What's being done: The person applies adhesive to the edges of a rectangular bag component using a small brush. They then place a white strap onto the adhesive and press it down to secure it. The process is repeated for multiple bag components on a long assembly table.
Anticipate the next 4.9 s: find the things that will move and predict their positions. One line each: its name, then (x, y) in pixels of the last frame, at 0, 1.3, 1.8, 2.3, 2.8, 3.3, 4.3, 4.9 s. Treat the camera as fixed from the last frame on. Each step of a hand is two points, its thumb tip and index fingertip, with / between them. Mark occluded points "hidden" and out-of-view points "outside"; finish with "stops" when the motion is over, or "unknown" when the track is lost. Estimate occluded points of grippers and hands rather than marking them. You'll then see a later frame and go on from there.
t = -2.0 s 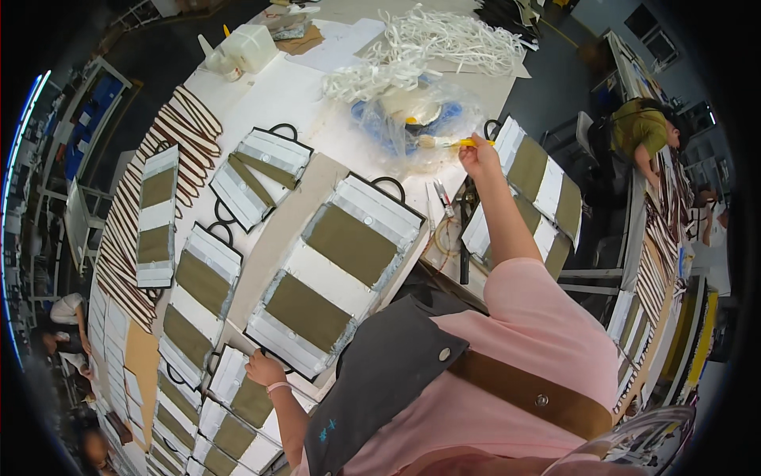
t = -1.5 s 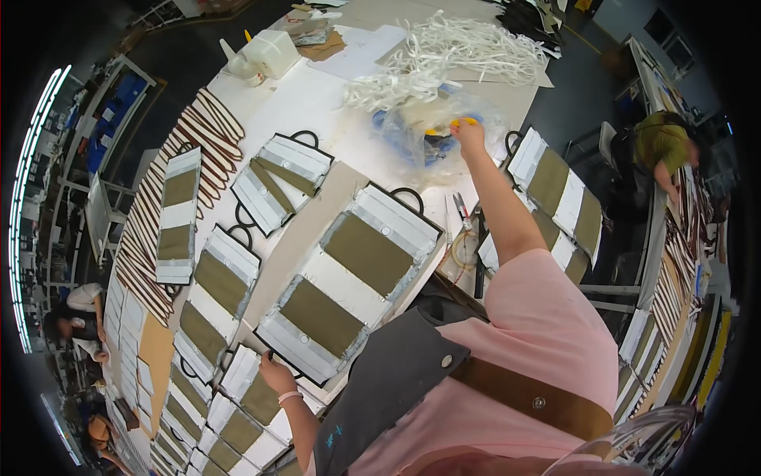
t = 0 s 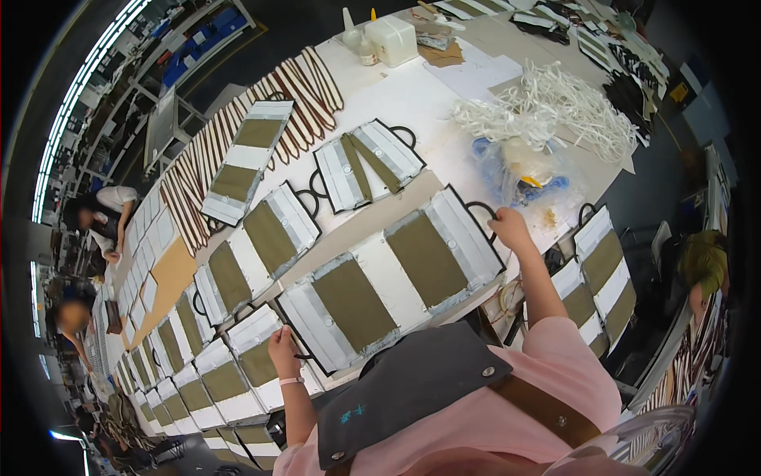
olive and white bag panel with black handles: (390, 281) (363, 137) (363, 137) (363, 137) (363, 137) hidden hidden hidden
tangled bunch of white straps: (505, 119) (524, 113) (391, 72) (300, 154) (313, 198) (296, 237) stops
left hand: (284, 327)/(287, 332) (330, 301)/(338, 309) (358, 347)/(360, 346) (351, 386)/(359, 393) (356, 411)/(355, 411) (277, 440)/(280, 444) outside outside
right hand: (490, 221)/(497, 222) (555, 99)/(552, 96) (442, 7)/outside (356, 113)/(350, 109) (347, 206)/(342, 208) (281, 448)/(284, 453) outside outside

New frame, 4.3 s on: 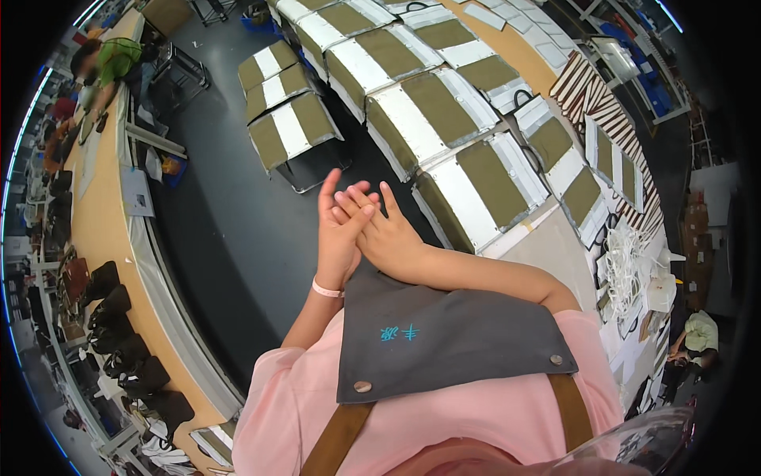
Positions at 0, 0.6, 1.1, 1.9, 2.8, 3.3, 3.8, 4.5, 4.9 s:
left hand: (366, 205)/(345, 178) (375, 205)/(381, 198) (329, 203)/(339, 208) (391, 255)/(391, 280) (443, 269)/(463, 258) (430, 226)/(476, 221) (459, 221)/(502, 216) (331, 203)/(378, 167) (419, 202)/(435, 206)
right hand: (362, 238)/(339, 210) (382, 254)/(361, 246) (383, 258)/(361, 253) (386, 299)/(373, 302) (449, 272)/(456, 271) (382, 301)/(368, 269) (385, 192)/(380, 151) (350, 253)/(359, 199) (340, 198)/(330, 162)

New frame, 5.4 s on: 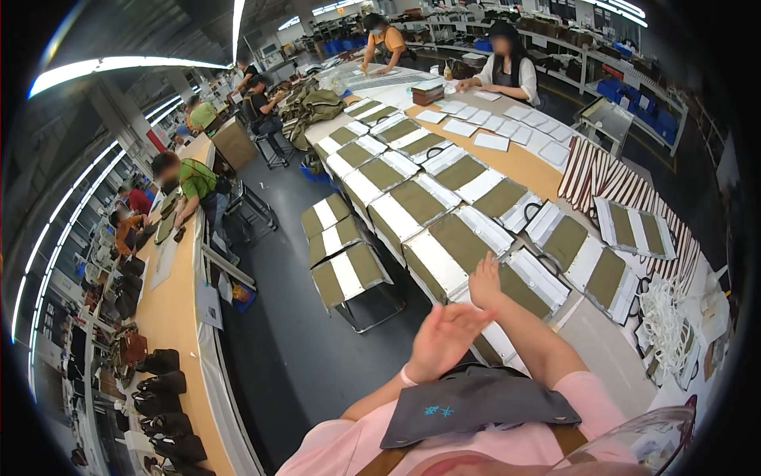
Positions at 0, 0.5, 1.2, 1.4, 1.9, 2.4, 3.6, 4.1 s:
olive and white bag panel with black handles: (511, 303) (511, 303) (504, 315) (497, 316) (556, 286) (559, 393) (585, 383) (584, 381)
left hand: (434, 314)/(473, 305) (430, 338)/(422, 328) (410, 352)/(414, 354) (401, 353)/(406, 355) (452, 343)/(456, 351) (474, 353)/(466, 354) (515, 303)/(516, 297) (518, 307)/(518, 302)
right hand: (474, 282)/(475, 275) (491, 255)/(487, 260) (559, 307)/(564, 309) (547, 306)/(546, 306) (595, 302)/(596, 292) (580, 444)/(582, 443) (587, 450)/(586, 448) (600, 447)/(596, 445)

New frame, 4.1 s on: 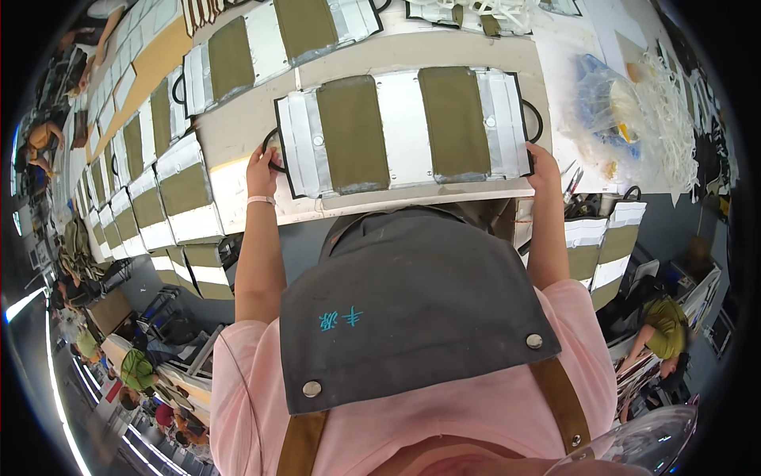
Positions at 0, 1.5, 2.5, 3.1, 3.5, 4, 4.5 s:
tangled bunch of white straps: (482, 10) (482, 10) (482, 10) (482, 10) (482, 10) (482, 10) outside
olive and white bag panel with black handles: (404, 129) (367, 151) (395, 132) (397, 121) stops
left hand: (268, 150)/(267, 143) (249, 169)/(248, 162) (270, 169)/(270, 166) (312, 68)/(319, 60) (472, 103)/(472, 61) (469, 90)/(489, 56) (471, 7)/outside
right hand: (526, 143)/(519, 143) (432, 116)/(442, 96) (528, 125)/(530, 123) (469, 15)/outside (431, 10)/(403, 16) (441, 31)/(433, 30) outside

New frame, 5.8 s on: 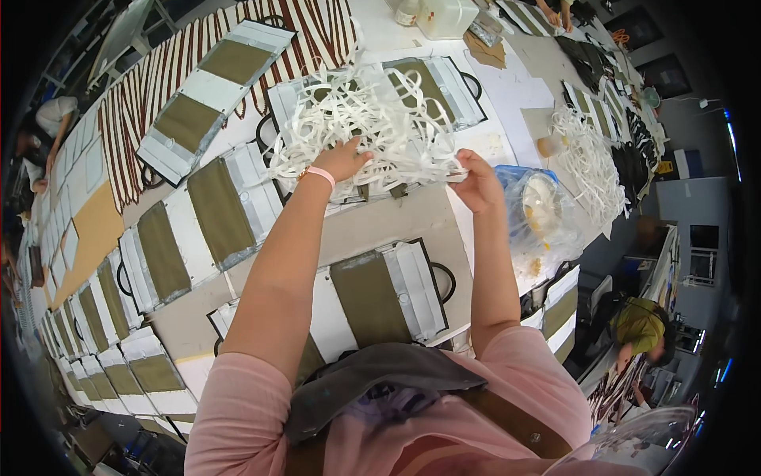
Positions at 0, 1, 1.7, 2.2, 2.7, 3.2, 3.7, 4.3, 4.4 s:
tangled bunch of white straps: (363, 131) (359, 122) (390, 143) (383, 153) (366, 149) stops
single white strap: hidden (644, 246) (501, 189) (522, 191) (580, 266) (635, 326) (603, 399) (405, 366) (395, 374)
left hand: (370, 154)/(357, 138) (362, 144)/(359, 134) (486, 209)/(483, 187) (332, 26)/(338, 35) (277, 73)/(278, 75) (467, 228)/(461, 222) (453, 136)/(477, 99) (357, 353)/(365, 345) (295, 368)/(300, 357)
right hand: (462, 159)/(460, 153) (700, 307)/(709, 302) (517, 200)/(513, 188) (645, 245)/(638, 250) (678, 338)/(668, 338) (684, 365)/(688, 356) (643, 401)/(643, 398) (432, 374)/(429, 372) (441, 373)/(439, 373)

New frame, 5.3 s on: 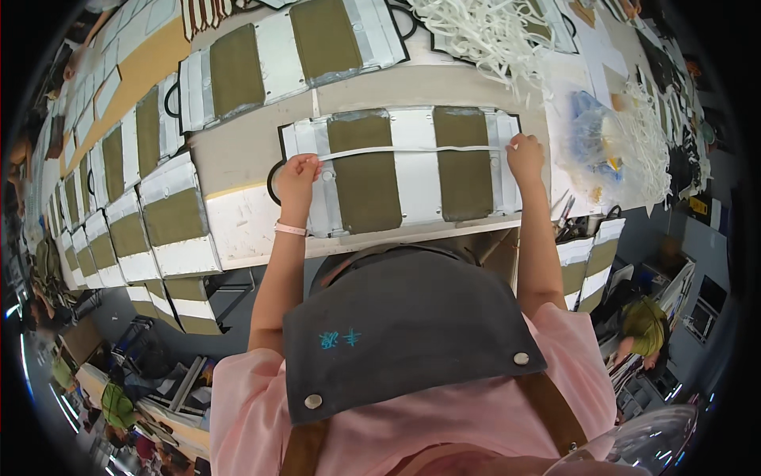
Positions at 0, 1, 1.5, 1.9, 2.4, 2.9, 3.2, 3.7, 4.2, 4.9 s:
single white strap: (414, 149) (393, 127) (394, 128) (395, 130) (395, 130) (397, 129) (398, 131) (398, 131) (399, 131) (408, 128)
left hand: (313, 159)/(317, 158) (292, 137)/(288, 117) (291, 131)/(289, 124) (290, 132)/(288, 126) (308, 160)/(314, 141) (314, 158)/(312, 137) (316, 159)/(311, 134) stops
right hand: (511, 147)/(518, 145) (334, 139)/(335, 140) (318, 130)/(326, 134) (318, 129)/(327, 134) (319, 128)/(329, 133) (320, 128)/(329, 133) (320, 127)/(330, 131) (322, 128)/(329, 131) (342, 124)/(352, 128) (353, 124)/(364, 127)

